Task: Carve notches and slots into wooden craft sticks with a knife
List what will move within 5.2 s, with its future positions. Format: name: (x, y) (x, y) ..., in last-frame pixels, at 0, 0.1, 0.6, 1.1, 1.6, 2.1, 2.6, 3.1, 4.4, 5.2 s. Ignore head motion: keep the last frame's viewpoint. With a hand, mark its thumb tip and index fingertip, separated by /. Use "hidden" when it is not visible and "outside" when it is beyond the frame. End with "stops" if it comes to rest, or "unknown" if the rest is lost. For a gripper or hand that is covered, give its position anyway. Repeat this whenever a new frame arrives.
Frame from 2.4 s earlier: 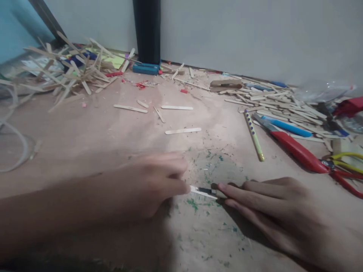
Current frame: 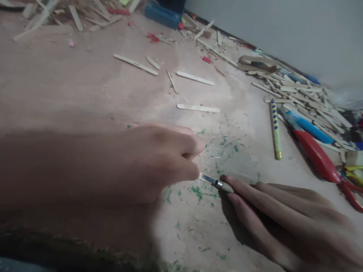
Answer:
small carving knife with wooden handle: hidden (228, 185) (226, 184) (224, 181) (243, 182) (228, 189) (228, 192) (227, 192) (228, 194) (230, 195)
wooden craft stick with slot: (211, 182) (213, 182) (215, 180) (207, 176) (203, 185) (194, 188) stops
left hand: (177, 167)/(171, 184) (175, 165)/(171, 185) (174, 156)/(167, 184) (167, 166)/(169, 191) (211, 202)/(219, 169) (189, 223)/(211, 168) (190, 221)/(212, 170) (185, 219)/(212, 169) (189, 223)/(210, 169) (182, 219)/(212, 169)

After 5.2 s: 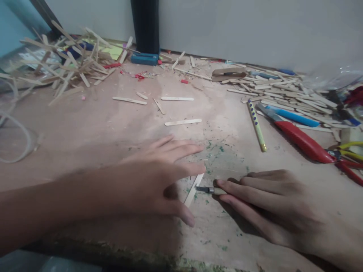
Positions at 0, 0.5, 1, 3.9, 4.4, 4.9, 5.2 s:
small carving knife with wooden handle: (217, 191) (214, 189) (217, 190) (215, 169) (218, 169) (217, 163) (215, 163)
wooden craft stick with slot: (193, 191) (194, 190) (191, 192) (186, 179) (186, 179) (185, 176) (185, 174)
right hand: (223, 190)/(212, 191) (221, 191)/(211, 192) (225, 190)/(207, 187) (223, 167)/(207, 178) (224, 168)/(216, 181) (222, 160)/(219, 179) (215, 158)/(217, 174)

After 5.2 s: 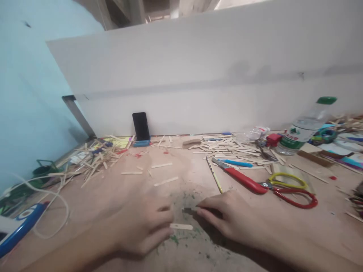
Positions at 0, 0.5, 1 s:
small carving knife with wooden handle: (197, 212) (197, 214) (197, 203)
left hand: (170, 228)/(162, 232) (170, 236)/(157, 231) (172, 233)/(160, 232)
right hand: (195, 208)/(202, 223) (196, 211)/(208, 228) (203, 201)/(202, 211)

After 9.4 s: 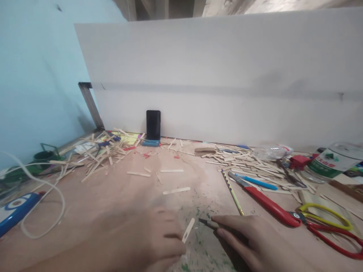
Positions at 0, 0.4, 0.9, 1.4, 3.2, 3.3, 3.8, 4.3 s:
small carving knife with wooden handle: (213, 224) (213, 225) (213, 224) (212, 224) (214, 263) (214, 264) (212, 263) hidden
wooden craft stick with slot: (185, 236) (184, 240) (183, 256) (185, 252) (202, 263) stops
left hand: (176, 255)/(175, 266) (171, 247)/(183, 257) (173, 245)/(173, 257) (166, 238)/(179, 247) (185, 249)/(180, 265) (183, 248)/(178, 264) (183, 246)/(177, 265) (184, 251)/(178, 264)

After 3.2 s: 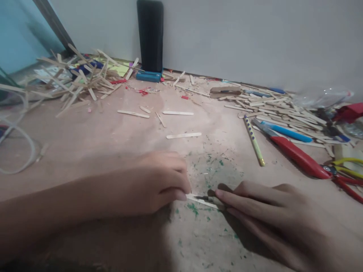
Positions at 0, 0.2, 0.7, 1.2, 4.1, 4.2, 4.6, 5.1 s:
right hand: (230, 212)/(209, 204) (232, 220)/(207, 197) (225, 202)/(206, 216) unknown

